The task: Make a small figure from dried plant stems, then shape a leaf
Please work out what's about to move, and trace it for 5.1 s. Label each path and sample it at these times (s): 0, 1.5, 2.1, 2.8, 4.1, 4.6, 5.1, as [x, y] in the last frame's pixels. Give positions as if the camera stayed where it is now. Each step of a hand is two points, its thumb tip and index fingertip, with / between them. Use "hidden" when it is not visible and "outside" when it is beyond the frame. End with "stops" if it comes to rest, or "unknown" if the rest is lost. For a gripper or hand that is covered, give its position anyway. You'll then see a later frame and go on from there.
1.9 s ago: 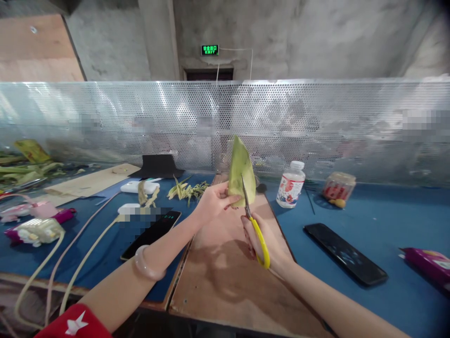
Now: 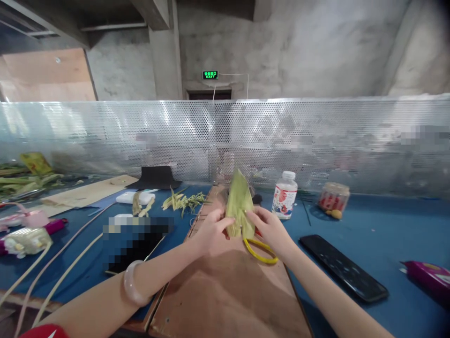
green corn husk leaf: [240, 205] [239, 222] [234, 228] [235, 226] [239, 242] [235, 249] [245, 257]
left hand: [237, 219]/[239, 217] [238, 219]/[234, 228] [231, 212]/[226, 220] [232, 211]/[226, 218] [242, 222]/[233, 227] [237, 215]/[234, 221] [241, 218]/[238, 221]
right hand: [247, 211]/[243, 215] [244, 216]/[244, 227] [237, 221]/[238, 227] [237, 222]/[239, 229] [246, 214]/[243, 220] [242, 215]/[239, 222] [244, 214]/[240, 214]

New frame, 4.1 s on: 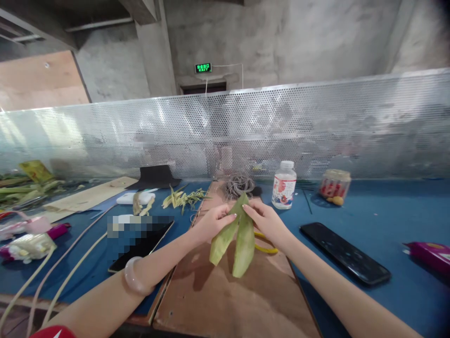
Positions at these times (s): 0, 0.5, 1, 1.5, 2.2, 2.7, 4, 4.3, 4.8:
green corn husk leaf: [238, 235] [234, 242] [244, 249] [245, 249] [249, 252] [259, 253] [246, 255] [246, 256] [243, 234]
left hand: [239, 215]/[230, 221] [234, 208]/[231, 214] [238, 211]/[235, 214] [237, 210]/[231, 217] [235, 209]/[231, 215] [227, 208]/[226, 212] [243, 221]/[245, 224] [247, 226]/[246, 224] [240, 217]/[238, 210]
right hand: [243, 206]/[241, 213] [239, 208]/[237, 215] [241, 207]/[237, 207] [241, 207]/[238, 207] [243, 207]/[240, 210] [250, 203]/[249, 207] [245, 210]/[242, 209] [248, 210]/[245, 206] [248, 205]/[246, 205]

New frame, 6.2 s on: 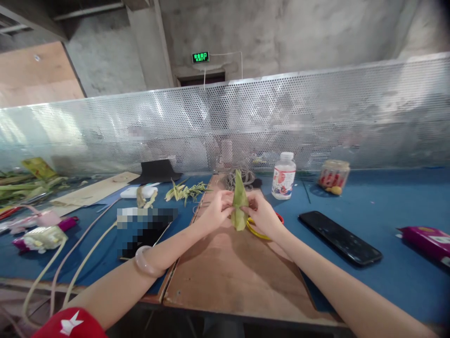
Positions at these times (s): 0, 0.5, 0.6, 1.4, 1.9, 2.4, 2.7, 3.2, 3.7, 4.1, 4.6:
green corn husk leaf: [239, 202] [239, 203] [240, 203] [239, 202] [239, 200] [238, 201] [237, 200] [241, 197] [248, 195] stops
left hand: [234, 209]/[232, 196] [235, 212]/[242, 208] [236, 212]/[244, 209] [241, 213]/[238, 213] [242, 218]/[237, 216] [240, 218]/[236, 216] [242, 224]/[240, 216] [242, 218]/[236, 208] [237, 206]/[234, 205] [239, 207]/[239, 200] [241, 212]/[232, 206]
right hand: [242, 207]/[245, 204] [242, 202]/[246, 205] [243, 201]/[247, 206] [242, 201]/[248, 205] [243, 200]/[248, 204] [240, 203]/[247, 204] [240, 204]/[247, 206] [243, 200]/[250, 202] [248, 197]/[251, 195] stops

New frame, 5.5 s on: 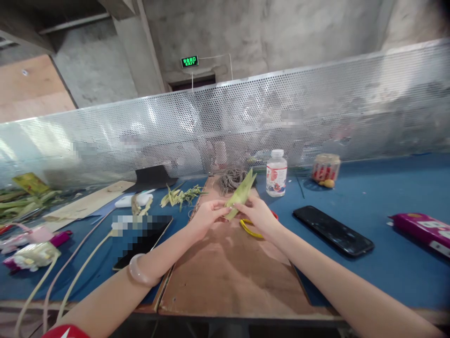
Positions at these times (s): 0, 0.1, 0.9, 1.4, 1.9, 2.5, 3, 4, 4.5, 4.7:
green corn husk leaf: [240, 194] [240, 194] [238, 193] [243, 195] [246, 197] [245, 207] [243, 211] [203, 180] [198, 180] [195, 178]
scissors with yellow and red handles: [250, 223] [250, 223] [250, 223] [250, 223] [250, 223] [250, 223] [250, 223] [237, 217] [228, 216] [224, 219]
left hand: [233, 210]/[233, 206] [233, 210]/[234, 208] [225, 211]/[232, 197] [232, 226]/[241, 210] [237, 221]/[243, 210] [238, 224]/[240, 210] [236, 230]/[244, 213] [213, 195]/[204, 176] [208, 193]/[197, 174] [204, 192]/[194, 174]
right hand: [233, 204]/[235, 200] [232, 207]/[235, 203] [238, 196]/[238, 199] [237, 202]/[238, 204] [243, 200]/[242, 201] [245, 196]/[245, 196] [251, 199]/[244, 192] [245, 216]/[254, 209] [236, 204]/[240, 206] unknown

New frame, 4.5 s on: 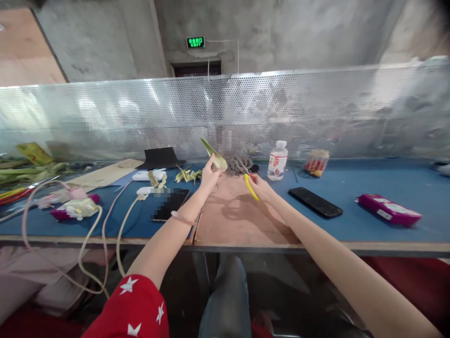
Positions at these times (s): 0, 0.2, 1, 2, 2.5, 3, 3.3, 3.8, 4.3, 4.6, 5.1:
green corn husk leaf: [216, 158] [213, 157] [215, 151] [216, 152] [221, 158] [230, 160] [231, 160] [233, 159] [226, 162] stops
scissors with yellow and red handles: [247, 180] [245, 181] [234, 184] [237, 186] [244, 180] [246, 180] [242, 180] [240, 182] [260, 178] stops
left hand: [224, 168]/[215, 153] [220, 168]/[211, 154] [223, 166]/[213, 150] [224, 167]/[215, 150] [226, 172]/[221, 154] [233, 178]/[231, 159] [233, 179]/[232, 160] [235, 181]/[234, 163] [230, 178]/[228, 160] stops

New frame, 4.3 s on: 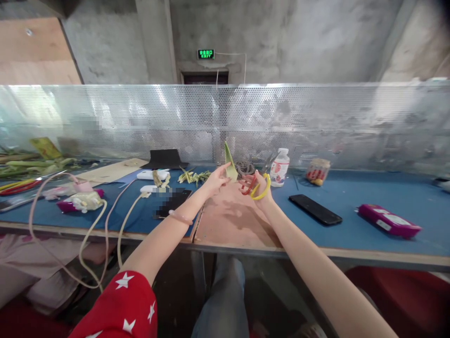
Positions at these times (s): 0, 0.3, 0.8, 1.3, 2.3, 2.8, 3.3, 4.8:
green corn husk leaf: [230, 164] [231, 165] [232, 166] [234, 163] [241, 166] [239, 171] [240, 169] [238, 166]
scissors with yellow and red handles: [262, 180] [263, 180] [262, 181] [249, 180] [248, 181] [253, 181] [253, 182] [248, 181]
left hand: [233, 180]/[232, 163] [233, 181]/[233, 164] [234, 182]/[233, 165] [236, 179]/[235, 161] [238, 184]/[243, 168] [237, 185]/[242, 169] stops
right hand: [257, 170]/[250, 177] [260, 170]/[253, 179] [260, 169]/[256, 183] [242, 181]/[245, 184] [243, 185]/[245, 182] [242, 179]/[239, 181] [241, 180]/[238, 181] [239, 180]/[237, 185]

